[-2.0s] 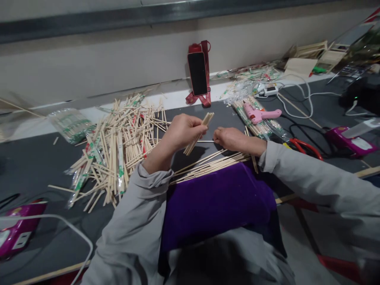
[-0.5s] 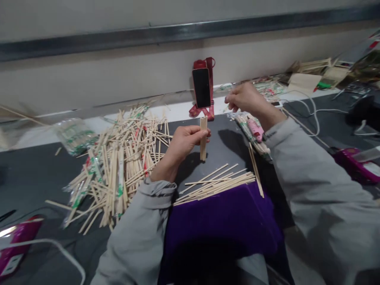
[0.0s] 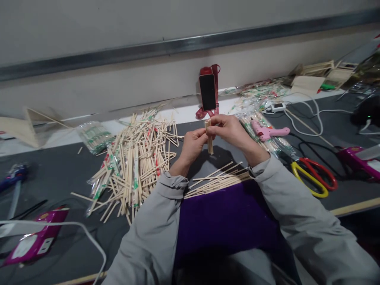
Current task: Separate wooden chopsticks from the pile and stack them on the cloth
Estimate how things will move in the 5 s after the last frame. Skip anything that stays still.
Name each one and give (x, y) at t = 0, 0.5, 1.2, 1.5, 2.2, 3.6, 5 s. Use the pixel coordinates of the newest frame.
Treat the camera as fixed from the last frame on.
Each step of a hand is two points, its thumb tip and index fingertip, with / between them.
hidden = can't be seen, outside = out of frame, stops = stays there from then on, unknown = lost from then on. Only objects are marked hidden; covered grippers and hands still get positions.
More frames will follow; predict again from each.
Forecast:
small bundle of wooden chopsticks: (210, 138) (210, 142) (211, 145) (211, 146) (212, 143) (214, 149) (224, 146)
scissors with yellow and red handles: (303, 170) (303, 170) (303, 170) (303, 170) (303, 170) (303, 170) (366, 175)
left hand: (212, 132)/(214, 137) (214, 139)/(216, 142) (216, 138)/(216, 142) (217, 138)/(216, 143) (216, 139)/(217, 140) (223, 142)/(224, 148) (231, 144)/(231, 149)
right hand: (209, 129)/(207, 130) (211, 133)/(210, 138) (214, 131)/(212, 133) (215, 131)/(212, 131) (214, 132)/(212, 135) (218, 135)/(217, 138) (338, 183)/(348, 152)

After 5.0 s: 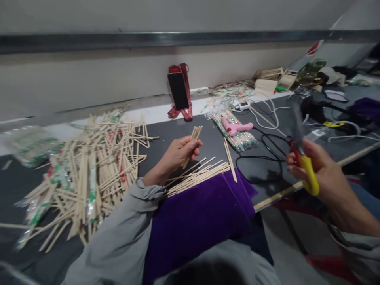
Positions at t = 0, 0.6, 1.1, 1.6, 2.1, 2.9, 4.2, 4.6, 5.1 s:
small bundle of wooden chopsticks: (192, 144) (171, 142) (180, 149) (180, 149) (180, 148) (181, 152) (177, 149) stops
scissors with yellow and red handles: (303, 157) (209, 139) (212, 149) (212, 151) (211, 150) (211, 152) stops
left hand: (198, 141)/(200, 147) (180, 139)/(183, 146) (184, 149)/(186, 156) (184, 150)/(187, 157) (183, 149)/(187, 155) (185, 152)/(188, 160) (185, 149)/(188, 155) (187, 150)/(188, 157) (184, 147)/(188, 150)
right hand: (285, 166)/(290, 140) (202, 151)/(201, 125) (209, 160)/(205, 136) (208, 162)/(201, 139) (206, 161)/(200, 137) (208, 164)/(202, 141) (211, 156)/(201, 145) (217, 155)/(207, 147) (215, 154)/(207, 151)

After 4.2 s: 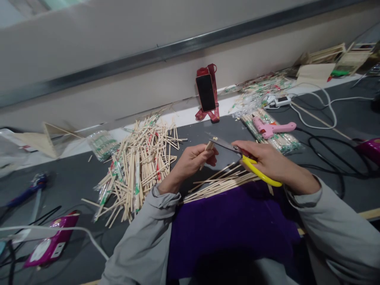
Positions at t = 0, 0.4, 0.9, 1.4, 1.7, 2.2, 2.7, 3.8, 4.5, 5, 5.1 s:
scissors with yellow and red handles: (243, 157) (247, 158) (246, 156) (253, 152) (250, 154) (245, 158) (244, 160) (243, 160) (244, 161) (248, 156) (251, 155)
left hand: (214, 152)/(217, 158) (217, 153)/(217, 160) (213, 150)/(217, 152) (214, 149)/(211, 156) (214, 143)/(214, 141) (219, 145)/(217, 145) (220, 149)/(219, 149) (223, 149)/(218, 147) (219, 148)/(220, 151) (222, 141)/(218, 146) (224, 139)/(218, 146)
right hand: (243, 161)/(231, 148) (250, 159)/(237, 150) (247, 159)/(238, 154) (251, 160)/(243, 152) (250, 159)/(242, 153) (242, 164)/(235, 149) (237, 169)/(234, 145) (243, 162)/(234, 150) (235, 169)/(232, 147) (240, 165)/(237, 147) (242, 165)/(238, 148)

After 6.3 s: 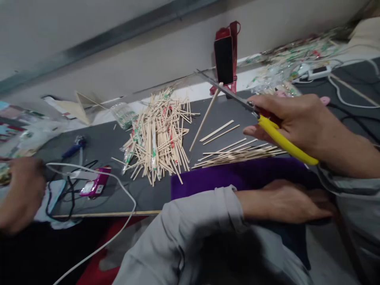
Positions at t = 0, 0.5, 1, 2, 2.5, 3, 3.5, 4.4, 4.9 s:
scissors with yellow and red handles: (260, 117) (235, 75) (243, 101) (233, 118) (234, 118) (233, 119) (233, 118) (234, 116) (235, 115)
single wooden chopstick: (205, 117) (155, 67) (183, 87) (192, 123) (212, 96) (211, 101) (214, 101) (216, 98) (216, 96)
left hand: (319, 209)/(331, 213) (219, 113)/(228, 139) (214, 90)/(224, 98) (206, 99)/(211, 108) (213, 98)/(211, 98) (211, 102)/(210, 103) (214, 102)/(215, 105) (217, 99)/(214, 108) (218, 97)/(214, 108)
right hand: (246, 132)/(250, 116) (214, 100)/(219, 88) (225, 111)/(223, 91) (224, 126)/(221, 119) (227, 123)/(228, 115) (227, 125)/(228, 115) (225, 126)/(227, 111) (226, 124)/(227, 111) (226, 123)/(228, 111)

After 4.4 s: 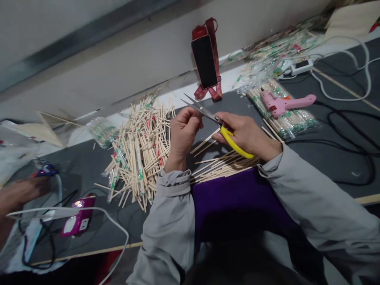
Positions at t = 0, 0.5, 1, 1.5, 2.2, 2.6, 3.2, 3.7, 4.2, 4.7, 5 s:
left hand: (202, 113)/(200, 123) (202, 111)/(200, 122) (204, 109)/(202, 120) (204, 110)/(201, 122) (204, 112)/(203, 115) (207, 114)/(206, 117) (207, 112)/(206, 119) (209, 115)/(205, 117) (209, 115)/(208, 118) (208, 113)/(205, 124) (205, 113)/(203, 124)
right hand: (215, 138)/(214, 122) (215, 136)/(215, 122) (216, 136)/(216, 122) (216, 136)/(216, 122) (218, 137)/(216, 116) (220, 136)/(216, 118) (230, 130)/(220, 119) (228, 131)/(221, 118) (223, 136)/(219, 117) (225, 135)/(220, 122) (231, 131)/(223, 122)

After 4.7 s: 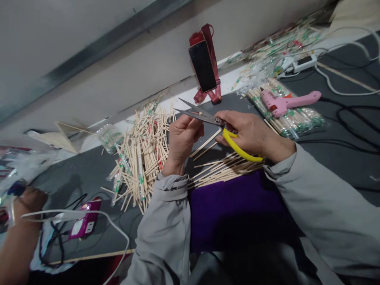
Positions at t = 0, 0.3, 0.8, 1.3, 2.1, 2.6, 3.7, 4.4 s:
left hand: (201, 116)/(200, 127) (199, 116)/(198, 128) (200, 115)/(197, 121) (201, 117)/(202, 127) (204, 118)/(200, 121) (201, 117)/(201, 130) (202, 118)/(202, 129) (208, 119)/(208, 130)
right hand: (221, 138)/(216, 124) (228, 133)/(219, 124) (224, 135)/(221, 122) (219, 142)/(218, 124) (227, 133)/(221, 123) (220, 143)/(219, 123) stops

